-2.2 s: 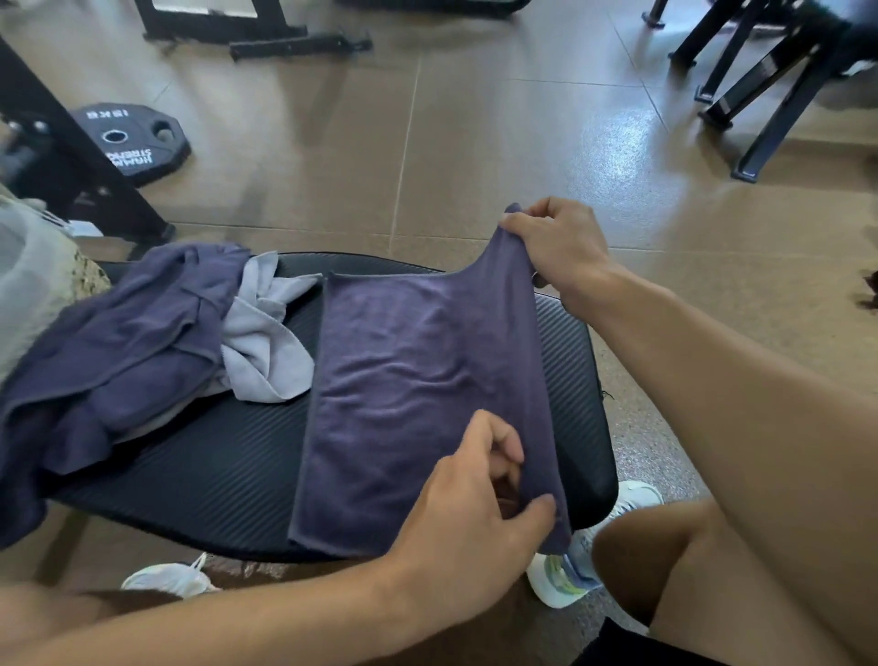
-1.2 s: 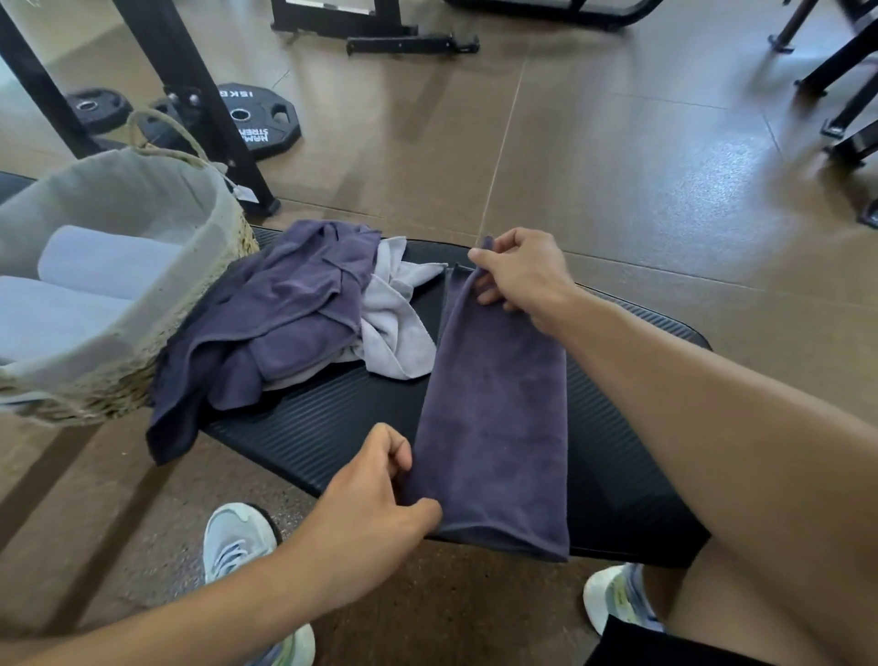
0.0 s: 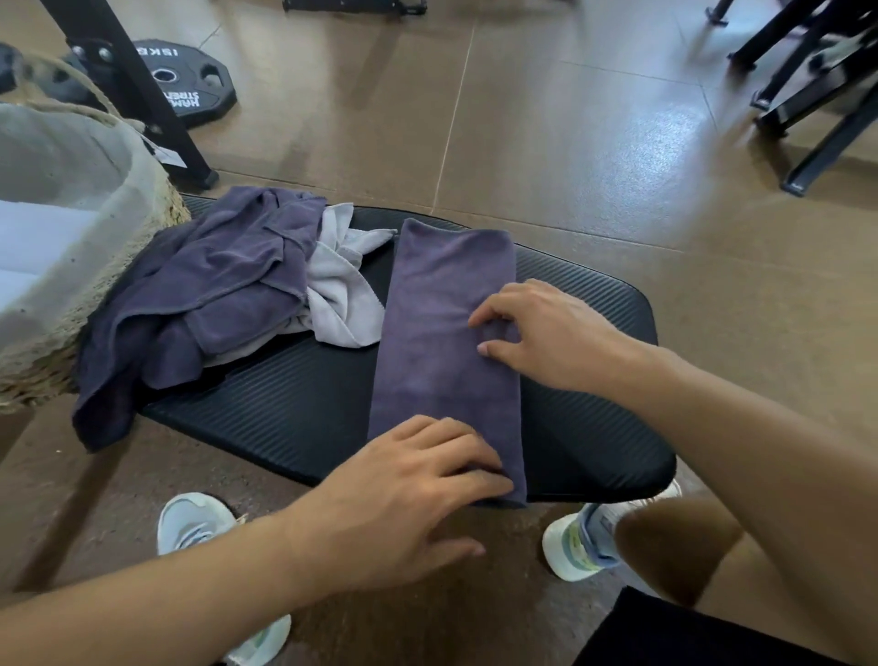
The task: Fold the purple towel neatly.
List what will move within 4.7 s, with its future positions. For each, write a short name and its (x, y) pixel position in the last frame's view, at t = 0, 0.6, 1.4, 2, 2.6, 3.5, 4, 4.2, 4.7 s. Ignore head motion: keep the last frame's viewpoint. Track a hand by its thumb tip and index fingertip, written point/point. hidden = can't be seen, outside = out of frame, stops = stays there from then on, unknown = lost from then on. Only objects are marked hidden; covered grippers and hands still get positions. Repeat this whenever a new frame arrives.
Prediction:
purple towel with YOGA print: (447, 357) (448, 354) (451, 350) (456, 317) (483, 384) (493, 380) (499, 403) stops
left hand: (490, 547)/(504, 484) (501, 511)/(546, 503) (461, 498)/(505, 420) (461, 370)/(449, 392) (450, 355)/(473, 351) (439, 346)/(418, 296) (471, 349)/(424, 316) (487, 356)/(442, 346) (489, 332)/(480, 330)
right hand: (478, 347)/(470, 322) (490, 363)/(474, 327) (496, 370)/(477, 321) (513, 428)/(489, 360) (523, 352)/(515, 349) (497, 327)/(503, 305) (492, 361)/(499, 346) (497, 360)/(501, 334) (483, 352)/(462, 302)

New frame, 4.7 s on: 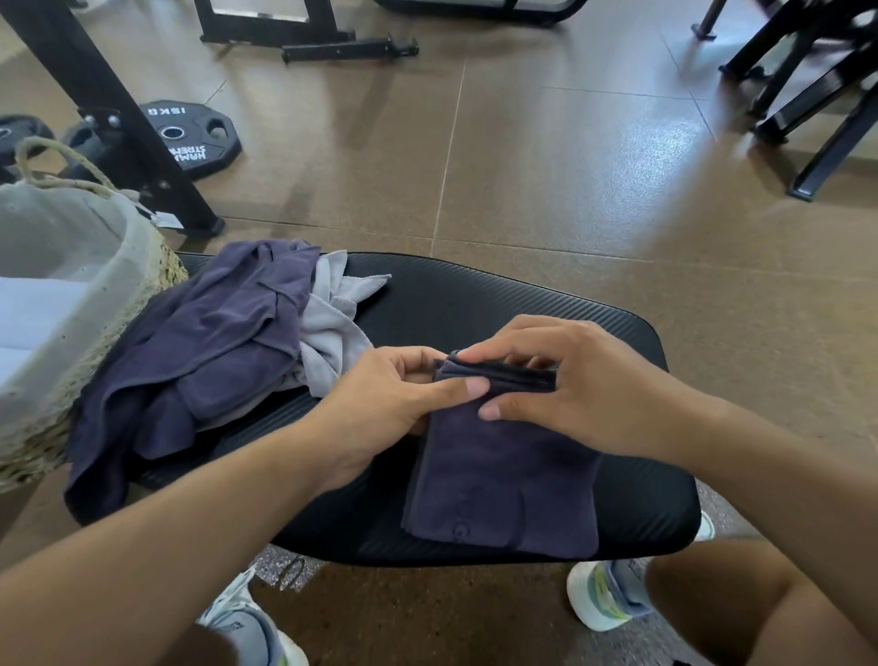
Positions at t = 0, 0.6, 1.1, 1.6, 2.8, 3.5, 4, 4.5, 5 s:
purple towel with YOGA print: (505, 467) (508, 467) (504, 468) (501, 477) (490, 449) (491, 446) (487, 451) (492, 427) (480, 365)
left hand: (484, 389)/(477, 382) (453, 371)/(488, 380) (454, 368)/(485, 381) (481, 413)/(480, 369) (454, 387)/(427, 382) (455, 369)/(440, 372) (449, 377)/(422, 366) (455, 389)/(433, 376) (432, 358)/(425, 316)
right hand: (480, 409)/(455, 357) (483, 398)/(482, 368) (479, 398)/(473, 366) (501, 431)/(487, 358) (524, 392)/(531, 369) (525, 369)/(542, 364) (503, 405)/(520, 381) (521, 407)/(512, 355) (522, 342)/(498, 310)

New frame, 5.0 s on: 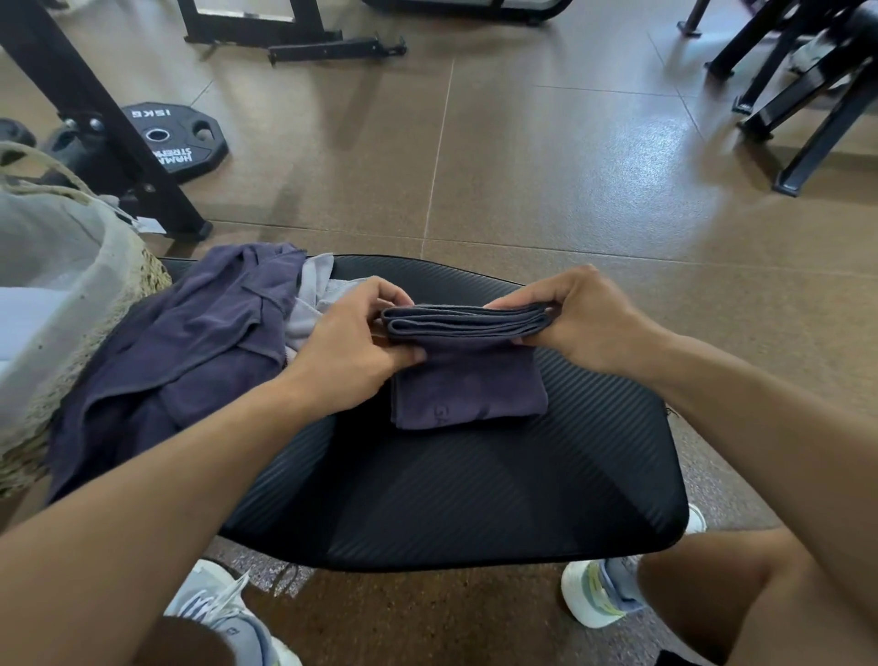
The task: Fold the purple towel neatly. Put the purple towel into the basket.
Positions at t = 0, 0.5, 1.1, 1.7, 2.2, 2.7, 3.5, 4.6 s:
purple towel with YOGA print: (468, 367) (469, 383) (470, 392) (481, 392) (472, 398) (472, 384) (530, 404) (437, 408)
left hand: (419, 360)/(412, 319) (409, 376)/(425, 355) (369, 374)/(418, 389) (424, 402)/(460, 342) (455, 416)/(440, 333) (466, 430)/(429, 386) (452, 377)/(432, 382) (414, 340)/(419, 350)
right hand: (509, 343)/(485, 312) (528, 388)/(502, 363) (519, 407)/(498, 349) (514, 400)/(494, 360) (514, 434)/(502, 370) (498, 386)/(482, 334) (499, 326)/(515, 288) (431, 358)/(410, 317)

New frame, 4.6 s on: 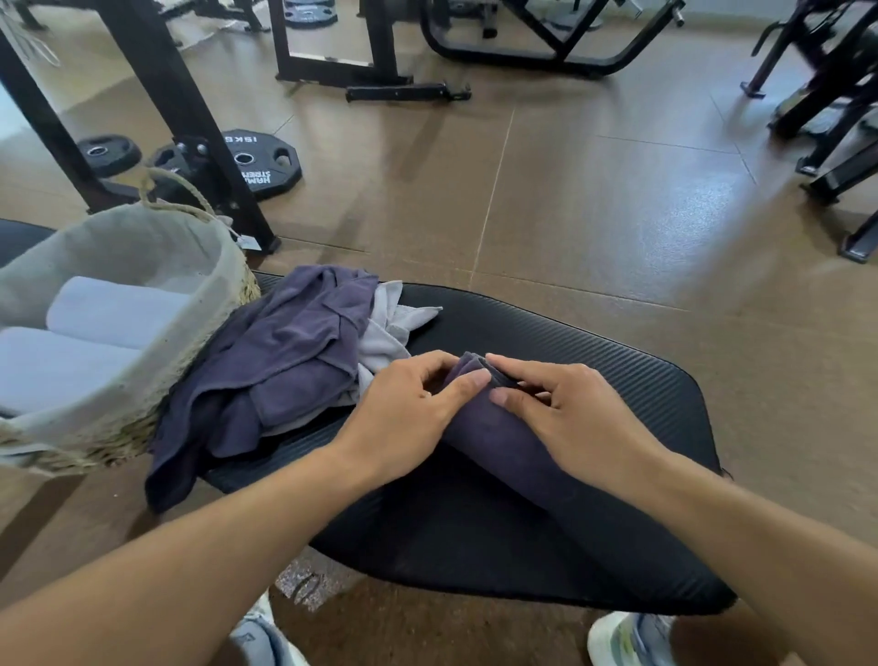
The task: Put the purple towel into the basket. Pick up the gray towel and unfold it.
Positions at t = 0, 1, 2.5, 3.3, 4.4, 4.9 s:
purple towel with YOGA print: (501, 437) (164, 252) (144, 268) (159, 268) stops
light gray towel: (388, 327) (388, 327) (388, 327) (388, 327) (367, 347) (411, 396)
crumpled purple towel: (274, 360) (274, 360) (274, 360) (274, 360) (276, 324) (298, 333)
left hand: (482, 371)/(484, 380) (59, 281)/(34, 233) (213, 361)/(169, 325) (200, 355)/(157, 307) (326, 357)/(330, 312) (271, 345)/(278, 291)
right hand: (494, 389)/(478, 349) (104, 196)/(92, 179) (182, 274)/(176, 266) (166, 292)/(174, 267) (411, 351)/(413, 360) (470, 392)/(491, 394)

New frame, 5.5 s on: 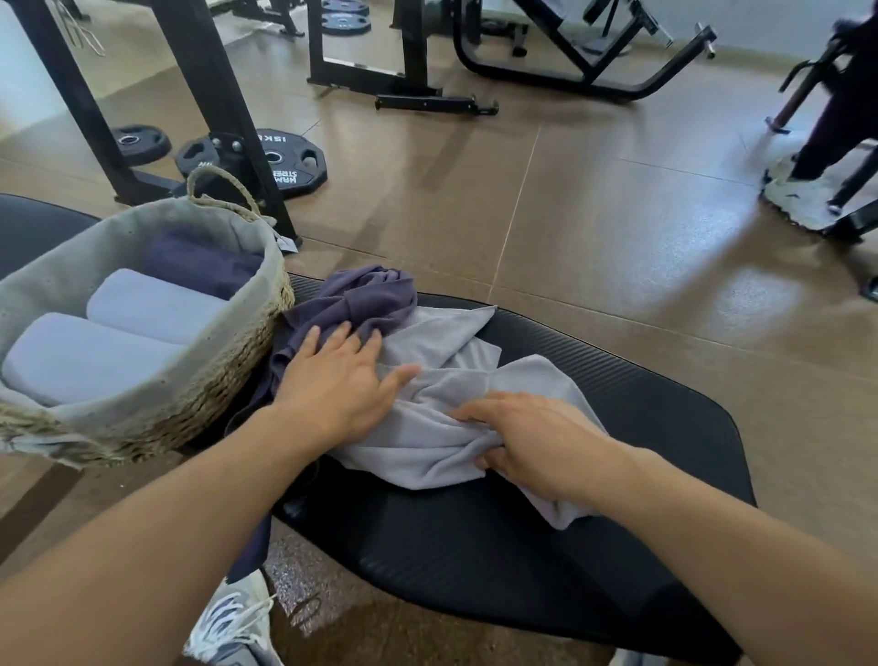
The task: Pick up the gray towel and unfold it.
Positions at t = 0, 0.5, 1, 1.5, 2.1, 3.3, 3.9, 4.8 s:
light gray towel: (450, 409) (525, 454) (547, 452) (543, 440) (510, 449) (520, 397) (560, 405) (561, 437)
crumpled purple towel: (329, 330) (345, 361) stops
left hand: (414, 362)/(379, 326) (450, 389)/(445, 357) (467, 412)/(451, 412) (477, 402)/(438, 400) (477, 393)/(455, 397) (409, 390)/(352, 400) (478, 404)/(471, 394) (473, 374)/(475, 373)
right hand: (477, 450)/(446, 410) (519, 432)/(567, 448) (564, 426)/(557, 383) (602, 344)/(590, 337) (494, 419)/(488, 399) (604, 364)/(617, 353) (493, 424)/(491, 401) (492, 377)/(495, 377)

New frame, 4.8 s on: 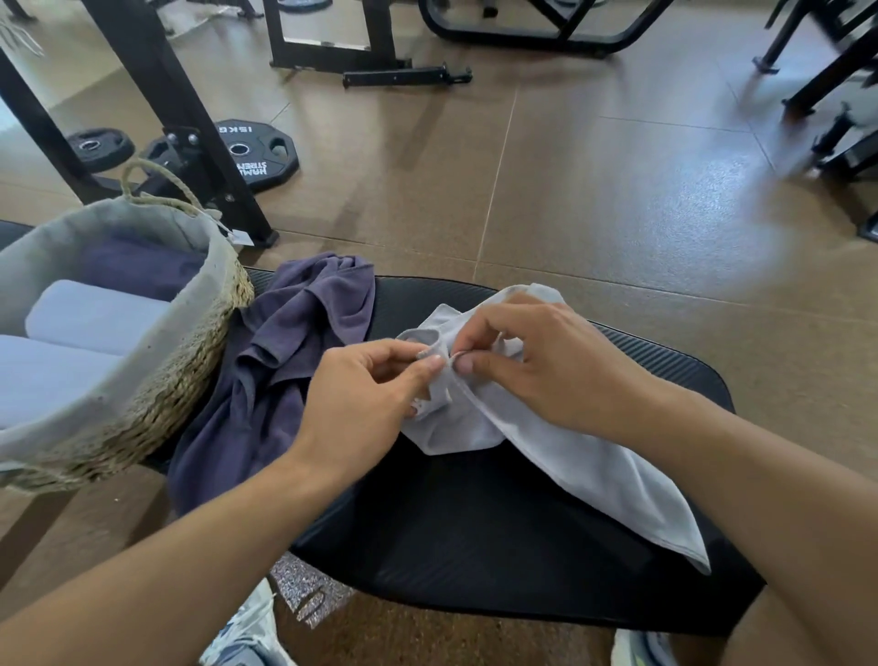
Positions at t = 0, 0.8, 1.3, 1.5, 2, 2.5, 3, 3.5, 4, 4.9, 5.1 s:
light gray towel: (528, 419) (537, 425) (535, 428) (536, 429) (535, 429) (535, 431) (534, 430) (538, 433) (518, 457) (433, 465) (438, 455)
left hand: (437, 358)/(439, 357) (468, 379)/(469, 359) (469, 388)/(467, 366) (470, 393)/(468, 374) (471, 394)/(459, 388) (473, 395)/(457, 384) (479, 394)/(454, 383) (473, 419)/(452, 414) (411, 451)/(400, 443) (440, 359)/(436, 359) (444, 332)/(440, 330)
right hand: (454, 360)/(458, 360) (461, 372)/(463, 365) (467, 373)/(462, 370) (469, 377)/(465, 374) (467, 375)/(462, 374) (466, 373)/(461, 370) (466, 372)/(463, 375) (466, 376)/(460, 377) (516, 391)/(508, 364) (501, 346)/(489, 340) (481, 361)/(482, 365)

